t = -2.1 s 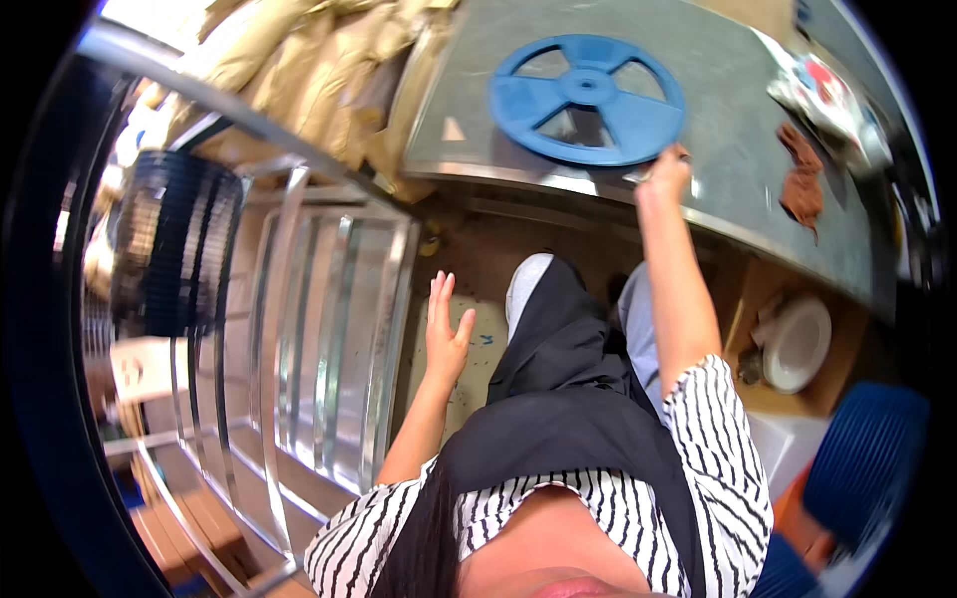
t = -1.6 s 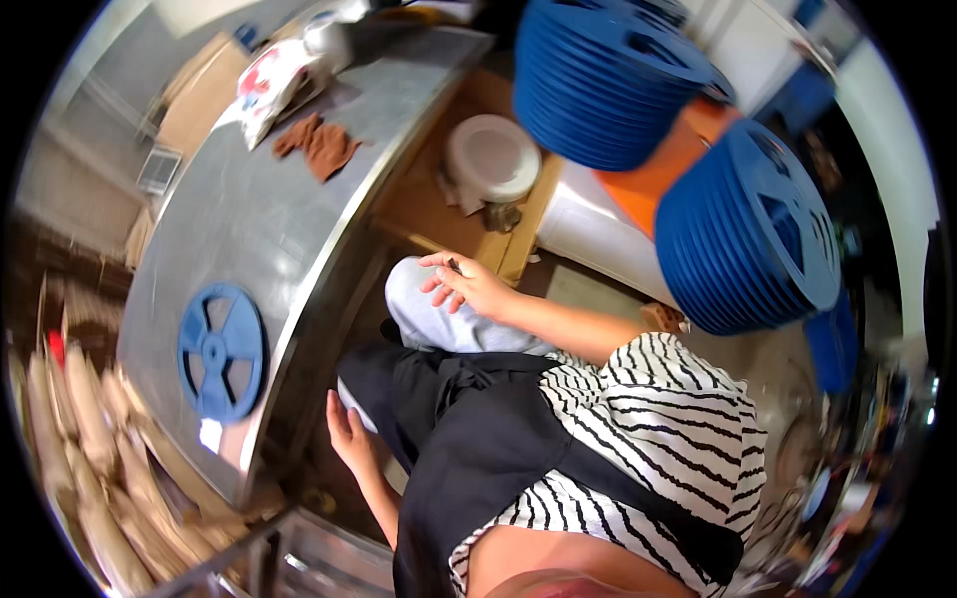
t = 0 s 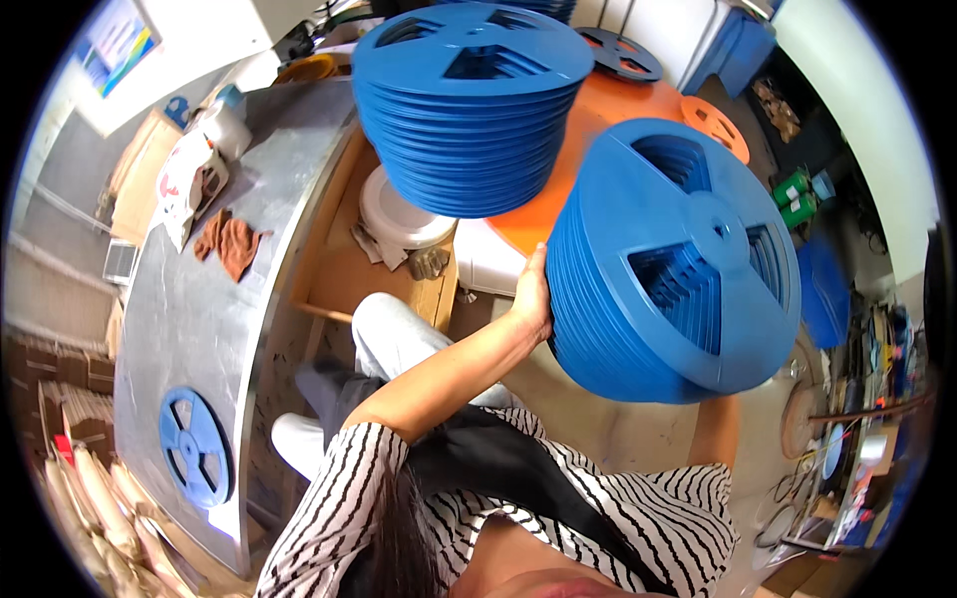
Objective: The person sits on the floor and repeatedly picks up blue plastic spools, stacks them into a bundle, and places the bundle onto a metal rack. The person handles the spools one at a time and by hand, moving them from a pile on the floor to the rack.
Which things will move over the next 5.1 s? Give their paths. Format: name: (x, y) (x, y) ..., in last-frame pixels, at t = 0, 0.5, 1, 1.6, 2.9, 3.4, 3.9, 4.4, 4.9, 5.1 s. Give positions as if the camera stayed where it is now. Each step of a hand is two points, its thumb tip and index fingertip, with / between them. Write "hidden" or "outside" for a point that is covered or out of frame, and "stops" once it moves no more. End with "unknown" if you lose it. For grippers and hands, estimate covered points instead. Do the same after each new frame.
small metal trimming knife: hidden hidden hidden hidden hidden (251, 395) (289, 439) (300, 468) stops
stack of blue plastic spools: (673, 262) (572, 299) (279, 290) (221, 318) (208, 368) stops
blue plastic spool: hidden hidden hidden hidden (163, 329) (239, 493) (327, 526) stops
left hand: (539, 243)/(573, 248) (391, 316)/(434, 306) (207, 369)/(221, 353) (171, 382)/(182, 367) (165, 396)/(167, 395) (270, 552)/(257, 538) (370, 577)/(367, 577) (362, 571)/(358, 573) stops
right hand: (737, 336)/(732, 327) (684, 315)/(672, 303) (361, 249)/(352, 249) (267, 264)/(262, 267) (182, 253)/(187, 247) (256, 434)/(226, 385) (298, 463)/(277, 443) (307, 483)/(306, 474) stops

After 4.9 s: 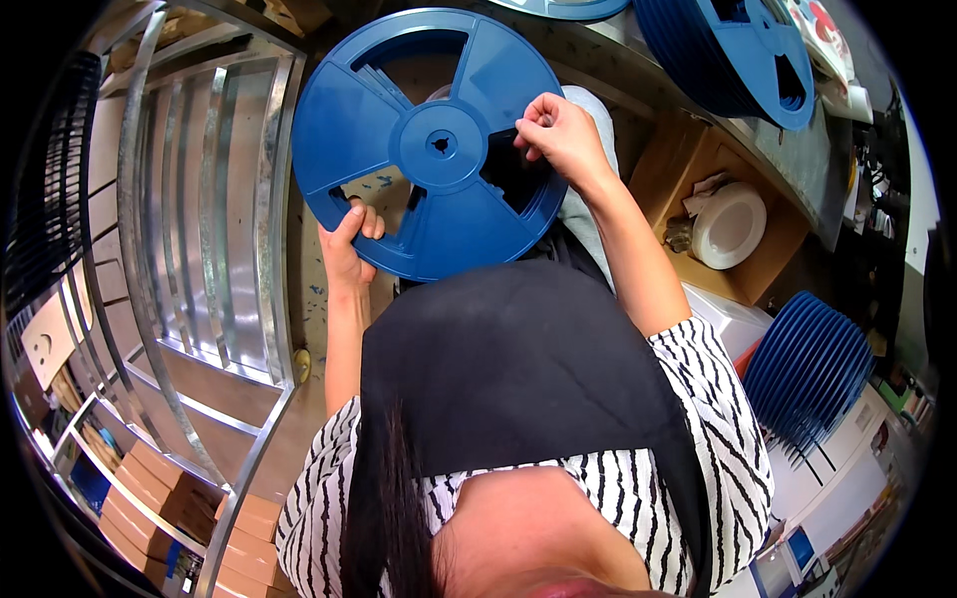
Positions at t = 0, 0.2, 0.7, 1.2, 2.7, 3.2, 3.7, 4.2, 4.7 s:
small metal trimming knife: (541, 120) (544, 123) (637, 100) (654, 134) hidden (364, 292) (366, 302) (361, 308) (363, 283)
blue plastic spool: (440, 145) (440, 147) (437, 136) (442, 98) (330, 252) (329, 249) (325, 251) (314, 258) (292, 280)
left hand: (361, 208)/(349, 195) (361, 211)/(347, 195) (357, 199)/(344, 188) (373, 149)/(359, 127) (418, 139)/(407, 129) (410, 135)/(412, 131) (408, 132)/(412, 130) (406, 136)/(406, 133) (405, 149)/(397, 143)
right hand: (522, 128)/(527, 127) (522, 126)/(528, 129) (601, 90)/(604, 91) (594, 119)/(609, 55) (385, 335)/(376, 330) (373, 322)/(360, 290) (369, 322)/(367, 302) (363, 328)/(363, 305) (371, 294)/(369, 271)

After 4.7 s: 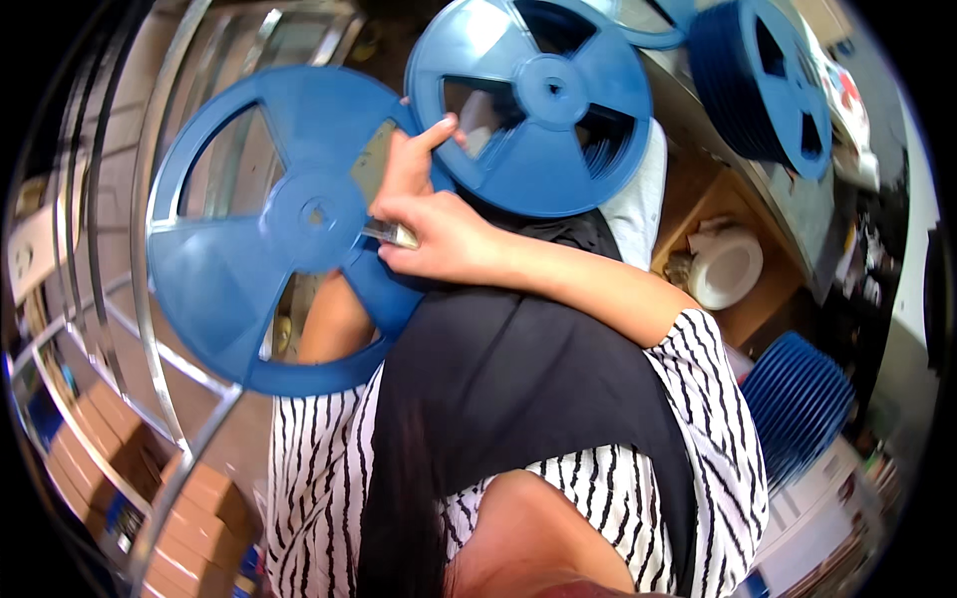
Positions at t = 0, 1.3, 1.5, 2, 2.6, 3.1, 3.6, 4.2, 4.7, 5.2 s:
small metal trimming knife: (389, 233) (657, 155) (660, 153) (430, 401) (424, 241) (445, 225) (465, 210) (463, 227) (554, 161) (598, 131)
blue plastic spool: (307, 221) (287, 241) (289, 236) (234, 340) hidden hidden hidden hidden hidden hidden
blue plastic spool: (541, 99) (516, 106) (525, 101) (275, 201) (350, 184) (363, 185) (347, 178) (348, 188) (300, 207) (297, 233)
blue plastic spool: hidden hidden hidden (536, 105) (541, 76) (542, 75) (553, 95) (549, 100) (537, 107) (523, 117)
left hand: (454, 119)/(446, 113) (416, 142)/(400, 119) (422, 139)/(405, 118) (429, 102)/(439, 106) (475, 83)/(475, 85) (478, 86)/(471, 83) (478, 84)/(478, 85) (478, 89)/(473, 87) (451, 114)/(449, 111) (428, 142)/(426, 133)
right hand: (394, 246)/(397, 223) (636, 137)/(640, 138) (640, 143)/(648, 132) (386, 404)/(322, 347) (461, 236)/(438, 229) (469, 268)/(448, 259) (424, 247)/(434, 229) (426, 253)/(443, 242) (544, 143)/(544, 148) (582, 133)/(584, 139)

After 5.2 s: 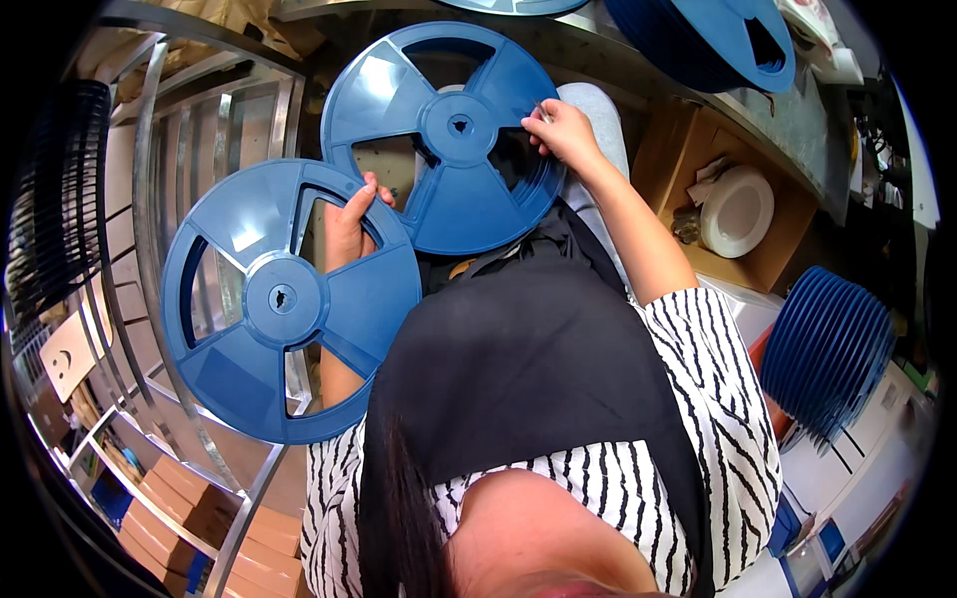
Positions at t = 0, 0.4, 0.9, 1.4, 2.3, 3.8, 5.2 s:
small metal trimming knife: (541, 114) (535, 114) hidden hidden (532, 411) (388, 264) (419, 245)
blue plastic spool: (284, 299) (286, 304) (288, 306) (302, 315) (287, 268) hidden hidden
blue plastic spool: (453, 130) (450, 132) (445, 134) (442, 130) (183, 346) (329, 232) (325, 238)
blue plastic spool: hidden hidden hidden hidden hidden (441, 87) (456, 106)
left hand: (373, 185)/(371, 176) (370, 186)/(368, 180) (368, 189)/(368, 183) (363, 200)/(366, 188) (368, 162)/(369, 125) (388, 118)/(344, 95) (395, 120)/(380, 118)
right hand: (525, 121)/(531, 126) (522, 121)/(527, 126) (526, 117)/(531, 122) (555, 117)/(570, 97) (412, 403)/(304, 406) (417, 256)/(401, 244) (406, 277)/(415, 264)

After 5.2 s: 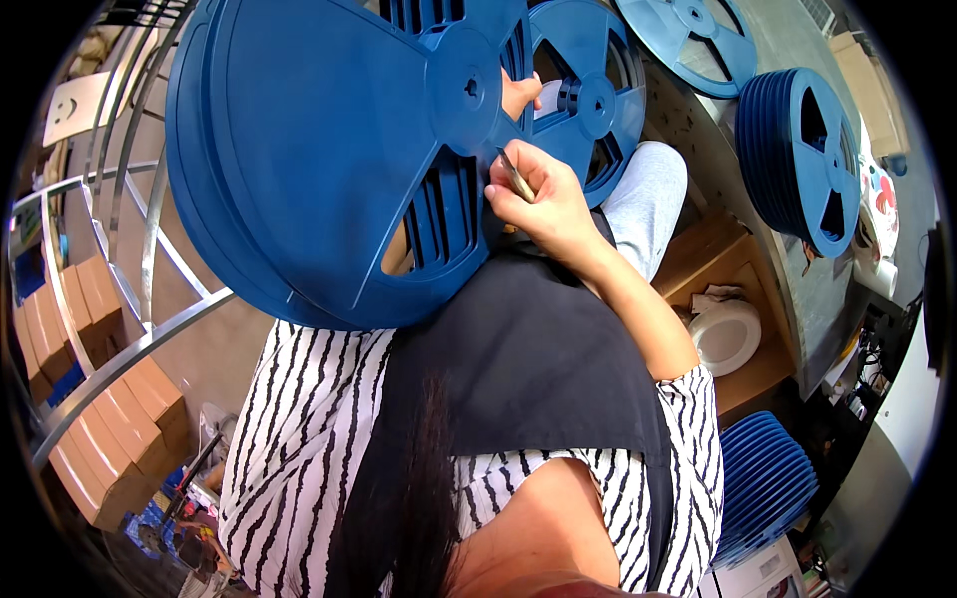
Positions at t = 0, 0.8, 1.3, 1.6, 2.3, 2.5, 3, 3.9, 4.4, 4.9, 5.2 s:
small metal trimming knife: (516, 176) (624, 153) (615, 157) (617, 156) (665, 170) (683, 176) (626, 193) (480, 172) (521, 170) (497, 171) (497, 172)
blue plastic spool: (404, 127) (326, 141) (328, 137) (326, 138) (322, 153) (317, 156) (355, 109) hidden hidden hidden hidden
blue plastic spool: (591, 102) (551, 114) (549, 115) (549, 116) (547, 109) (564, 96) (571, 6) (411, 118) (404, 120) (401, 126) (398, 127)
blue plastic spool: hidden hidden hidden hidden hidden hidden (597, 75) (576, 100) stops
left hand: (536, 77)/(524, 66) (464, 111)/(439, 56) (463, 112)/(438, 58) (462, 113)/(437, 60) (449, 120)/(418, 71) (449, 115)/(419, 66) (483, 100)/(487, 78) (493, 107)/(495, 90) (500, 104)/(501, 91) (506, 98)/(507, 88) (504, 97)/(504, 88)
right hand: (487, 195)/(500, 190) (604, 149)/(609, 155) (598, 153)/(602, 159) (599, 149)/(603, 156) (623, 163)/(641, 155) (660, 158)/(685, 140) (571, 211)/(601, 79) (510, 182)/(503, 165) (495, 197)/(506, 172) (470, 189)/(481, 186) (468, 191)/(481, 190)

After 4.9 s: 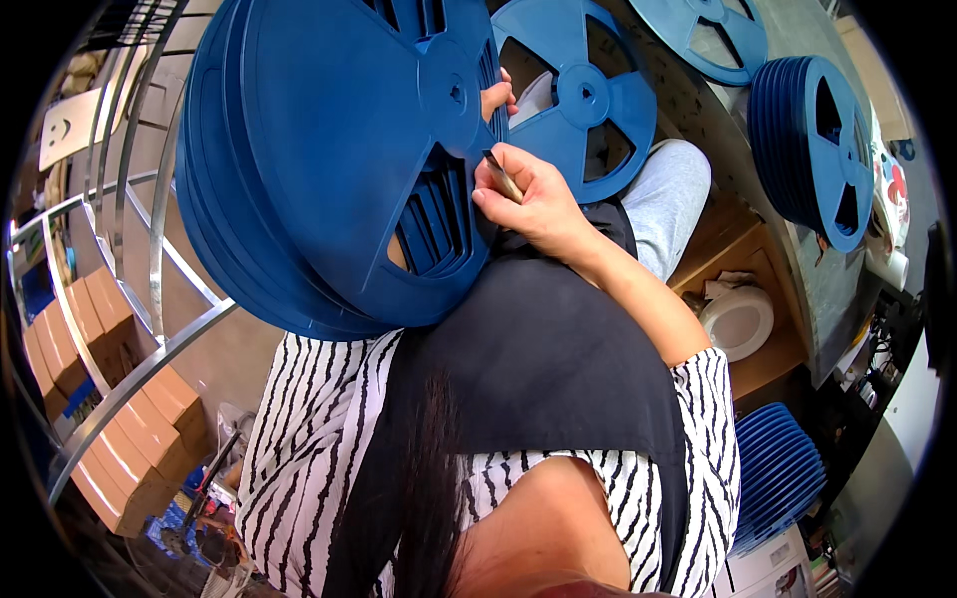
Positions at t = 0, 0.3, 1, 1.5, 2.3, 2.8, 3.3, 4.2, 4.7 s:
small metal trimming knife: (502, 176) (502, 178) (575, 135) (629, 122) (620, 124) (619, 124) (596, 139) (471, 224) (385, 236)
blue plastic spool: (401, 127) (397, 128) (381, 119) (336, 141) (335, 141) (339, 139) (374, 121) (325, 161) (320, 182)
blue plastic spool: (580, 94) (579, 94) (573, 93) (549, 101) (548, 99) (551, 101) (547, 95) (336, 105) (287, 151)
left hand: (507, 92)/(509, 81) (506, 91)/(505, 81) (499, 89)/(498, 81) (459, 117)/(457, 106) (458, 117)/(459, 106) (460, 116)/(459, 106) (497, 87)/(494, 67) (489, 121)/(481, 95) (478, 128)/(469, 97)
right hand: (475, 197)/(486, 193) (473, 200)/(486, 197) (547, 144)/(557, 144) (617, 124)/(626, 119) (604, 126)/(612, 130) (603, 124)/(612, 127) (640, 127)/(639, 125) (440, 233)/(398, 189) (367, 260)/(315, 225)

